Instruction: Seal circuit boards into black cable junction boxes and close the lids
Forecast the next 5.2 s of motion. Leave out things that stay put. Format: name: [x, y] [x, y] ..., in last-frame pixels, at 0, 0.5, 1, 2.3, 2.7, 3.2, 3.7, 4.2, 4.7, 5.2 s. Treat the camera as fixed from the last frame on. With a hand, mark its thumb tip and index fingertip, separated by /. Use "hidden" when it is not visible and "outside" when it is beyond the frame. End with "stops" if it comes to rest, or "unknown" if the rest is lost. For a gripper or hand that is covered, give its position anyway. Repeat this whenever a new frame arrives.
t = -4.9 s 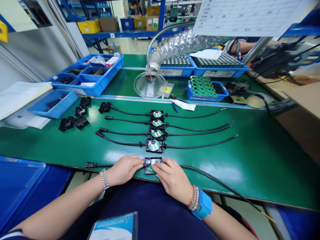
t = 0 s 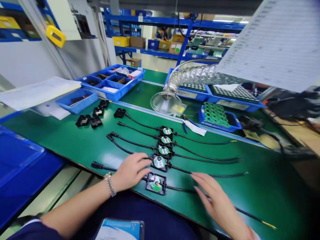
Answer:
left hand: [149, 170]/[151, 163] [150, 160]/[150, 160] [157, 159]/[153, 161] [156, 172]/[157, 170] [156, 173]/[157, 170] [156, 171]/[158, 170] [155, 171]/[158, 171] [155, 171]/[157, 170] [155, 170]/[155, 171] [147, 158]/[148, 159]
right hand: [199, 189]/[192, 178] [177, 166]/[173, 167] [179, 172]/[174, 169] [169, 167]/[168, 166] [173, 167]/[170, 168] [172, 170]/[170, 173] [171, 167]/[168, 171] [166, 173]/[161, 164] [159, 172]/[158, 164] [159, 172]/[156, 166]

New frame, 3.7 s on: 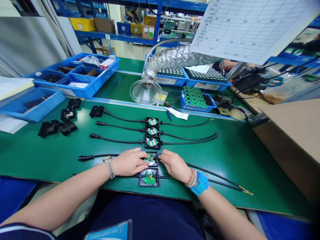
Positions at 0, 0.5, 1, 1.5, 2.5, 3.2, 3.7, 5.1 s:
black junction box with circuit board and cables: [150, 159] [150, 159] [149, 160] [148, 159] [148, 158] [148, 158] [148, 160] [148, 167]
left hand: [146, 168]/[149, 166] [146, 168]/[148, 165] [146, 167]/[146, 167] [135, 156]/[137, 157] [137, 157]/[136, 162] [140, 163]/[142, 154] [145, 163]/[151, 160] [132, 168]/[132, 169]
right hand: [161, 158]/[159, 162] [157, 167]/[151, 159] [150, 167]/[148, 159] [150, 168]/[147, 161] [149, 167]/[144, 159] [163, 162]/[157, 153] [160, 160]/[156, 162] [161, 169]/[158, 170]

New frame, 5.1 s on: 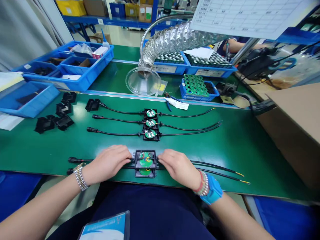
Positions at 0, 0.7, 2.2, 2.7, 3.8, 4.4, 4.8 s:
black junction box with circuit board and cables: [146, 159] [154, 179] stops
black junction box with circuit board and cables: [151, 135] [151, 135] [151, 147] stops
left hand: [130, 160]/[130, 162] [136, 180]/[138, 170] [147, 158]/[148, 153] stops
right hand: [159, 161]/[156, 162] [185, 182]/[177, 173] [158, 158]/[157, 158] [159, 155]/[152, 152] [163, 150]/[162, 153] [162, 147]/[158, 148] [154, 156]/[151, 148]

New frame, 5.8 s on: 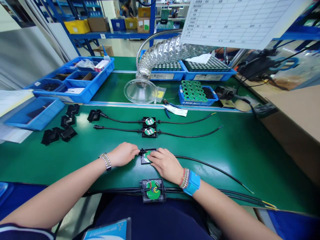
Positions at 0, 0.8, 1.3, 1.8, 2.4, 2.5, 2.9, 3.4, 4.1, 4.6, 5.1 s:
left hand: [140, 150]/[136, 158] [139, 155]/[138, 156] [139, 154]/[140, 155] [139, 153]/[139, 155] [139, 154]/[138, 155] [139, 154]/[137, 156] [135, 158]/[136, 160] [135, 157]/[134, 160] [135, 159]/[136, 158] [135, 158]/[137, 160] [140, 170]/[145, 159]
right hand: [151, 163]/[147, 159] [151, 163]/[145, 153] [148, 160]/[143, 154] [144, 155]/[143, 155] [147, 164]/[145, 157] [149, 164]/[146, 159] [149, 164]/[142, 158] [148, 164]/[140, 157] [145, 165]/[141, 157] [145, 165]/[142, 157] [160, 162]/[155, 151]

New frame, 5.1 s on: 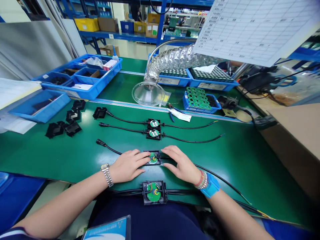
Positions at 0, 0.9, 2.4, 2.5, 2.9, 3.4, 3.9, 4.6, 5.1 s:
black junction box with circuit board and cables: [152, 158] [153, 158] [153, 171] stops
black junction box with circuit board and cables: [154, 134] [154, 134] [154, 134] [154, 134] [153, 133] [152, 143] stops

